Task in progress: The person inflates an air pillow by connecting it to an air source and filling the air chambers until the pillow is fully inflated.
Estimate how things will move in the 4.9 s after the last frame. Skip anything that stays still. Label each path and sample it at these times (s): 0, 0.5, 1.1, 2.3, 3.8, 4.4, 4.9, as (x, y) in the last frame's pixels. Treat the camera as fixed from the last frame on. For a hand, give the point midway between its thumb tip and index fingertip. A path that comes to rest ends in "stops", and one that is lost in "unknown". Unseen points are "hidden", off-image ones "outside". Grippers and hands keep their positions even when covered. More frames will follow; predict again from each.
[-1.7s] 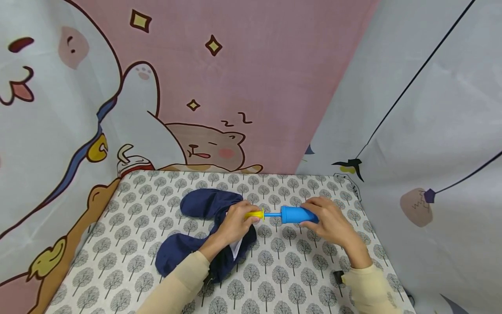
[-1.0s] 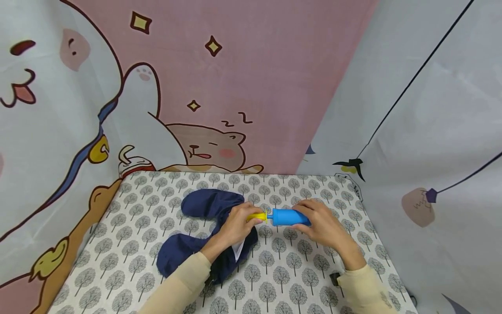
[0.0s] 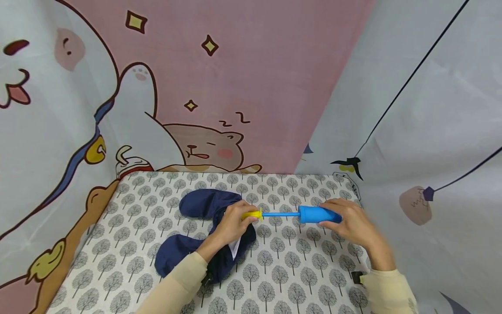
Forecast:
blue hand pump with yellow nozzle: (304, 215) (287, 214) (278, 216) (297, 216) (308, 214) (293, 215) (276, 215)
right hand: (326, 217) (304, 215) (294, 218) (316, 217) (331, 216) (312, 216) (292, 217)

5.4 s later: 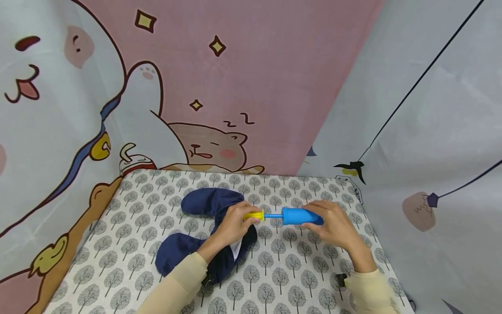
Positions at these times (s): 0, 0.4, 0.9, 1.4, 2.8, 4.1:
blue hand pump with yellow nozzle: (290, 216) (306, 214) (303, 216) (285, 216) (308, 218) (285, 217)
right hand: (308, 218) (329, 216) (324, 218) (300, 217) (332, 220) (302, 220)

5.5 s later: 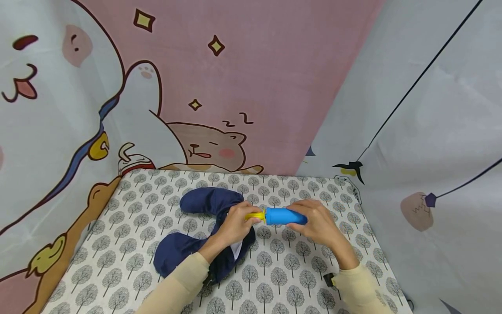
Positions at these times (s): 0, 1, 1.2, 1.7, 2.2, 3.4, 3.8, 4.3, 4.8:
blue hand pump with yellow nozzle: (277, 216) (307, 215) (308, 216) (290, 217) (277, 218) (305, 215) (289, 216) (277, 217) (297, 218)
right hand: (294, 218) (332, 217) (332, 218) (309, 219) (295, 219) (330, 217) (308, 217) (293, 218) (318, 221)

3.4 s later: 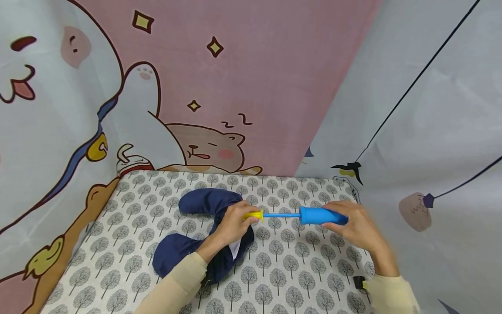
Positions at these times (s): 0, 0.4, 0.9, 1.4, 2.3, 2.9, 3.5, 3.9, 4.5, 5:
blue hand pump with yellow nozzle: (304, 215) (288, 217) (276, 217) (296, 219) (295, 218) (276, 218) (302, 218) (310, 217) (288, 217) (276, 219)
right hand: (328, 218) (307, 218) (292, 219) (317, 221) (316, 220) (293, 221) (325, 222) (335, 220) (306, 218) (293, 220)

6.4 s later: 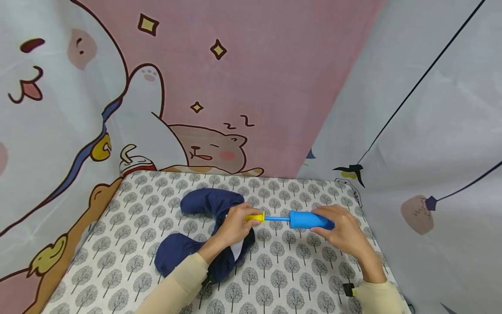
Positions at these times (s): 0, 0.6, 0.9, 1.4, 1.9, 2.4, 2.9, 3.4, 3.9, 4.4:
blue hand pump with yellow nozzle: (296, 220) (278, 219) (285, 220) (307, 220) (305, 219) (288, 218) (283, 218) (307, 220) (304, 219) (287, 218)
right hand: (318, 221) (294, 222) (303, 222) (332, 222) (330, 222) (306, 220) (301, 221) (332, 223) (326, 222) (304, 220)

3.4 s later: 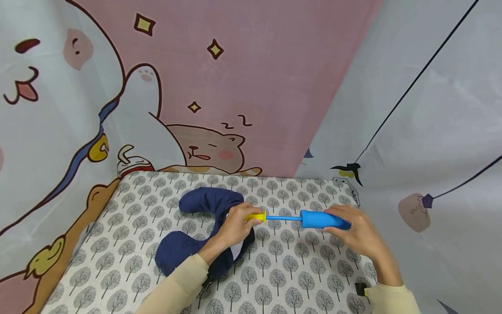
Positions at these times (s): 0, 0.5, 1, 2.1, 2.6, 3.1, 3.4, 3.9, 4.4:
blue hand pump with yellow nozzle: (305, 219) (302, 218) (285, 217) (313, 220) (302, 221) (286, 218) (280, 219) (296, 219) (315, 218)
right hand: (330, 221) (324, 220) (302, 219) (337, 222) (325, 222) (303, 220) (296, 221) (316, 220) (340, 220)

